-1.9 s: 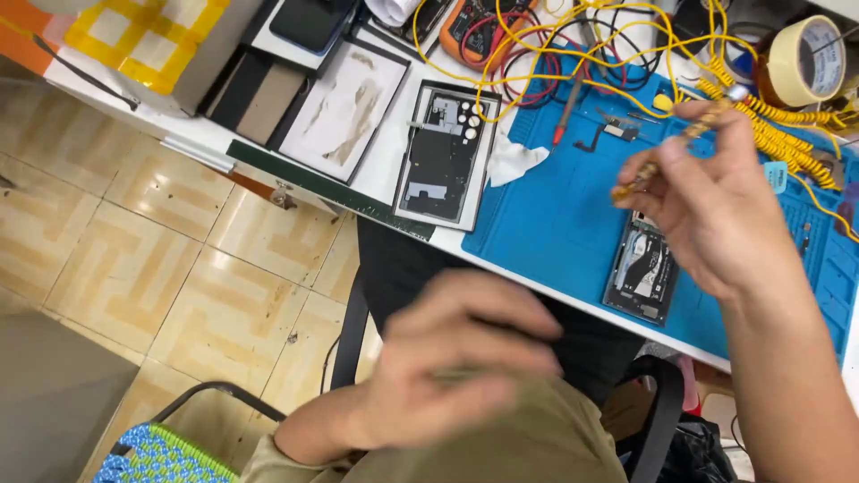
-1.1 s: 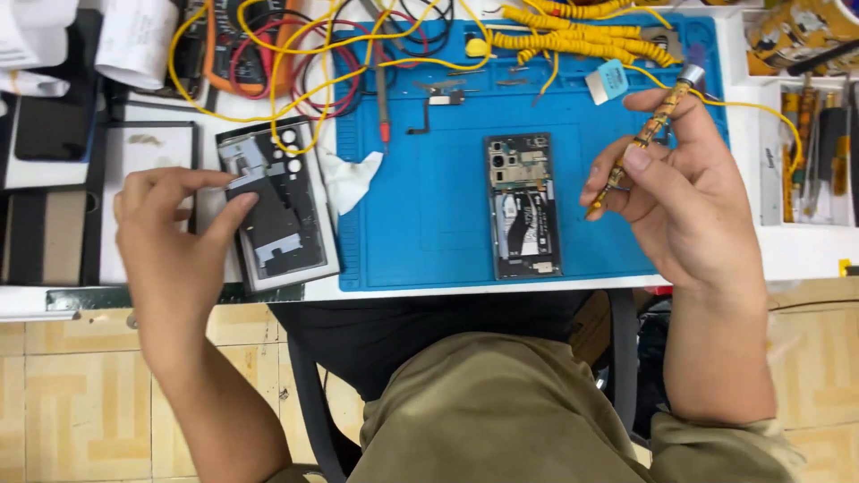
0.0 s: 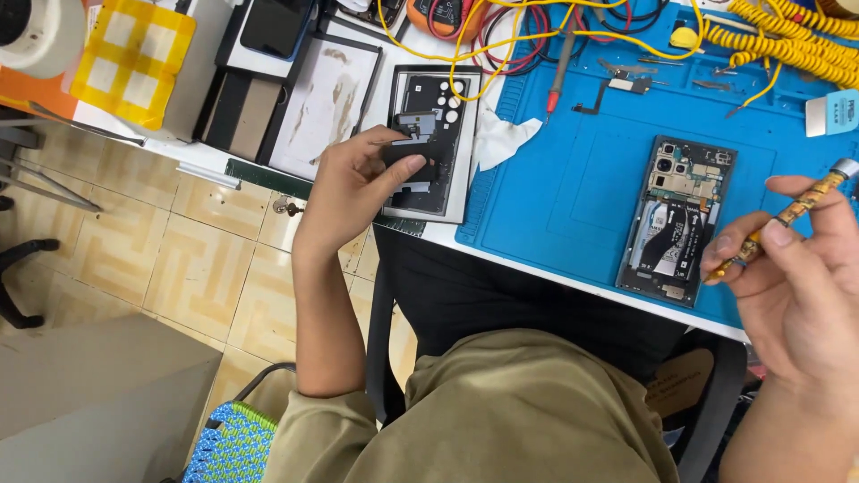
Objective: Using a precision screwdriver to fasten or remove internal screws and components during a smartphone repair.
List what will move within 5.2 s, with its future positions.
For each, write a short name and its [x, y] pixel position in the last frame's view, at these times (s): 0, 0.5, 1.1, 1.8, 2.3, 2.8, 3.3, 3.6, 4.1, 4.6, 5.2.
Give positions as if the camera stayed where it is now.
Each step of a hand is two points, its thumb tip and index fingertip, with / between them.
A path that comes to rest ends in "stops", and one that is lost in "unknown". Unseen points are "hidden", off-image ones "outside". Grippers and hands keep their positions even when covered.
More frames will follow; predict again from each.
gold patterned precision screwdriver: [781, 221] [792, 231] [834, 288] [748, 314] [750, 264] [736, 248] [742, 236] [741, 236] [743, 234] [744, 232] [738, 238]
black charging coil sheet with metal bracket: [411, 153] [395, 131] [660, 283] [689, 284] [698, 245] [691, 227] stops
left hand: [418, 163]/[412, 143] [401, 141]/[410, 145] [668, 303]/[665, 284] [687, 233]/[692, 261] [643, 231]/[657, 198] [660, 233]/[686, 212] [658, 238]/[688, 216] [655, 243]/[686, 219] [658, 239]/[687, 217] [665, 231]/[694, 210] [657, 233]/[685, 206]
right hand: [767, 229]/[771, 189] [765, 238]/[776, 208] [727, 264]/[728, 255] [727, 278]/[723, 257] [729, 233]/[724, 213] [725, 227]/[712, 198] [729, 208]/[708, 184] [736, 210]/[709, 185] [738, 211]/[707, 183] [737, 203]/[710, 179] [727, 211]/[703, 184]

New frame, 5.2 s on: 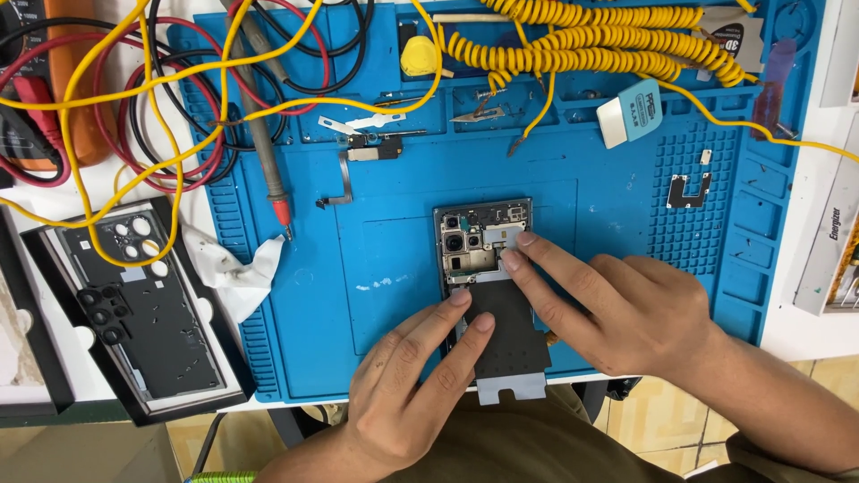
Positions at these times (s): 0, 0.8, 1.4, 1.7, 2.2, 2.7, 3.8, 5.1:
black charging coil sheet with metal bracket: [506, 321] [500, 311] [496, 309] [497, 307] [496, 305] [497, 303] [507, 310] [503, 322]

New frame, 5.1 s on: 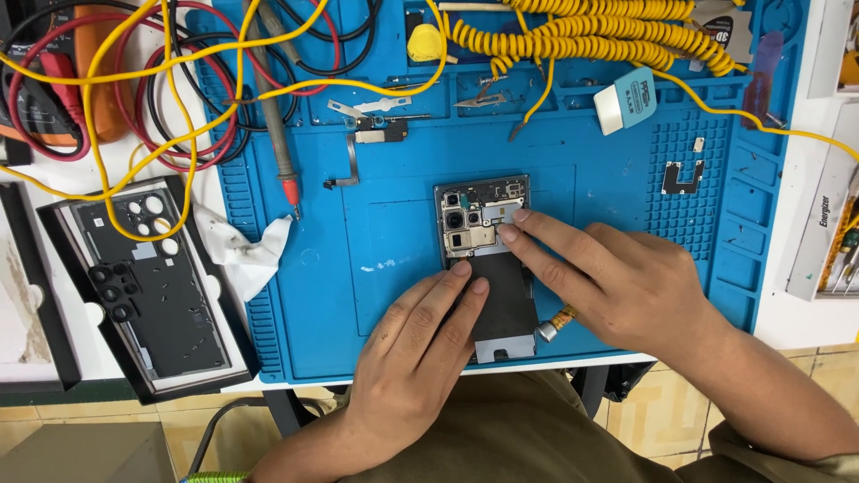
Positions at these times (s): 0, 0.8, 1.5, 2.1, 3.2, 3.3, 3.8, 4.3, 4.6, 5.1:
gold patterned precision screwdriver: [564, 318] [551, 313] [567, 324] [640, 280] [131, 285] [127, 283] [242, 357] [483, 472] outside [542, 464]
left hand: [459, 321]/[481, 288] [475, 339]/[497, 314] [483, 377]/[486, 354] [507, 396]/[491, 391] [253, 372]/[95, 417] [254, 371]/[98, 413] outside outside outside outside
right hand: [545, 265]/[510, 235] [541, 251]/[500, 229] [587, 248]/[498, 257] [600, 233]/[566, 201] [151, 321]/[115, 305] [152, 318]/[116, 301] [220, 410]/[219, 261] outside/[577, 399] outside/[622, 424] outside/[682, 423]

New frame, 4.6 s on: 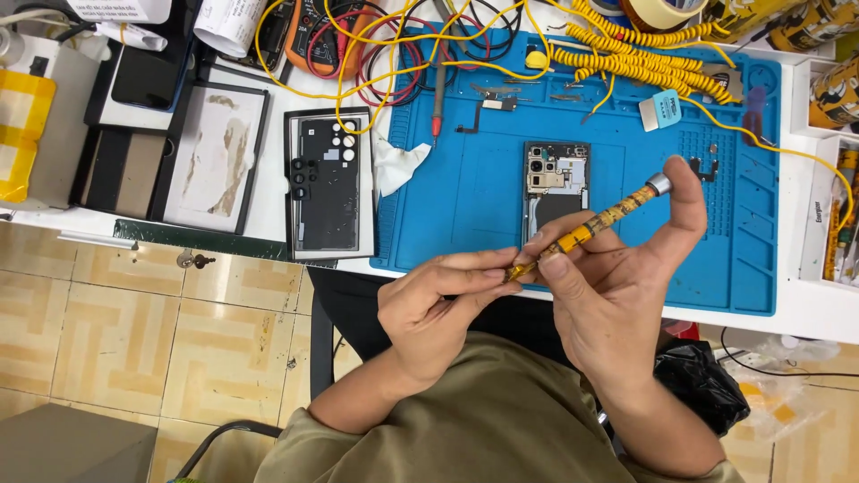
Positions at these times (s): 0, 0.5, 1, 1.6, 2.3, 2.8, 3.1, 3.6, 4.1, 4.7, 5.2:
gold patterned precision screwdriver: [591, 228] [608, 239] [684, 108] [620, 123] [608, 133] [604, 146] [606, 145] [592, 146] stops
left hand: [517, 292]/[496, 280] [525, 281]/[509, 271] [566, 243]/[552, 219] [586, 250]/[556, 221] [583, 248]/[555, 218] [556, 250]/[545, 229] [367, 207]/[361, 207] [348, 204]/[341, 201] [318, 197]/[313, 195] [403, 215]/[362, 218] [542, 233]/[530, 240]
right hand: [550, 256]/[665, 168] [560, 258]/[703, 197] [636, 136]/[766, 61] [589, 151]/[654, 99] [584, 164]/[638, 110] [589, 164]/[616, 124] [600, 157]/[638, 110] [593, 152]/[621, 119] [575, 157]/[605, 111] [568, 159]/[599, 104] [566, 158]/[605, 102]

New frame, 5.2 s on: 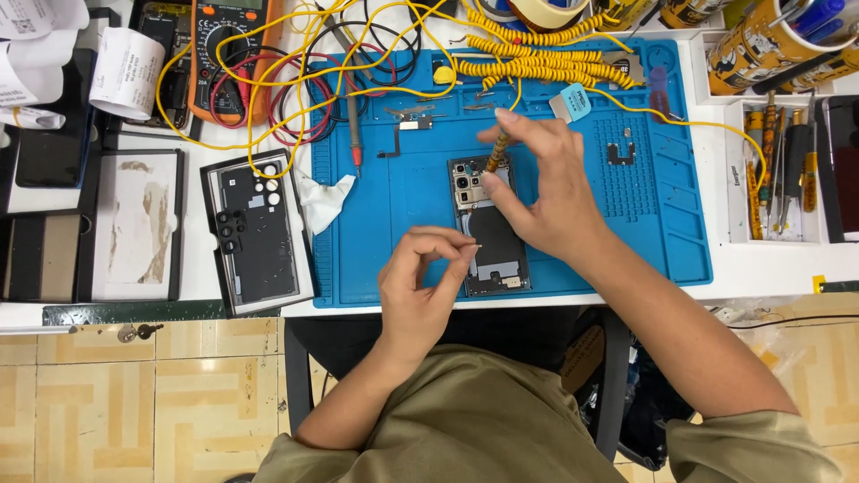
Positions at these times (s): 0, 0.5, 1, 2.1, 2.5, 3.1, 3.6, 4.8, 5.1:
gold patterned precision screwdriver: [498, 150] [521, 146] [520, 221] [533, 164] [512, 177] [494, 185] [491, 195] [490, 185] [490, 184]
left hand: [469, 249]/[456, 259] [452, 252]/[428, 255] [454, 284]/[382, 285] [462, 240]/[468, 220] [468, 239]/[475, 220] [467, 242]/[474, 222] [292, 295]/[280, 283] [333, 305]/[317, 300] [452, 281]/[438, 286]
right hand: [483, 169]/[500, 114] [498, 178]/[534, 116] [491, 250]/[576, 168] [508, 185]/[566, 134] [492, 199]/[533, 153] [489, 193]/[511, 149] [491, 201]/[503, 173] [473, 202]/[496, 168] [479, 200]/[498, 156]

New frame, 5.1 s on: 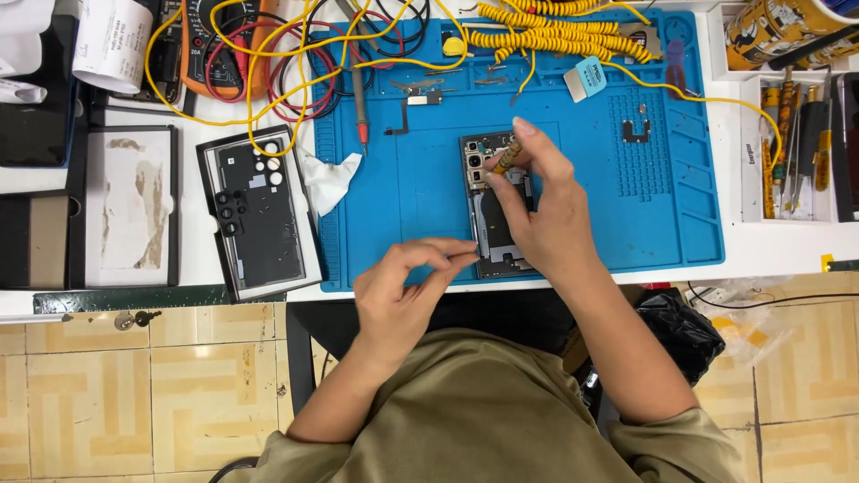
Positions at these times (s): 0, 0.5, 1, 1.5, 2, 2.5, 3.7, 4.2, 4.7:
gold patterned precision screwdriver: [507, 157] [551, 206] [549, 212] [540, 198] [508, 159] [502, 158] [483, 172] [481, 167] [475, 166]
left hand: [469, 258]/[456, 263] [488, 276]/[429, 291] [486, 275]/[430, 289] [490, 259]/[438, 255] [519, 266]/[481, 283] [516, 271]/[479, 288] [267, 276]/[253, 264] [282, 266]/[281, 260] [269, 252]/[265, 254]
right hand: [493, 175]/[518, 127] [523, 229]/[610, 160] [517, 231]/[608, 169] [510, 209]/[586, 171] [491, 176]/[529, 132] [489, 175]/[523, 130] [482, 184]/[492, 152] [476, 174]/[482, 134] [467, 177]/[467, 141]

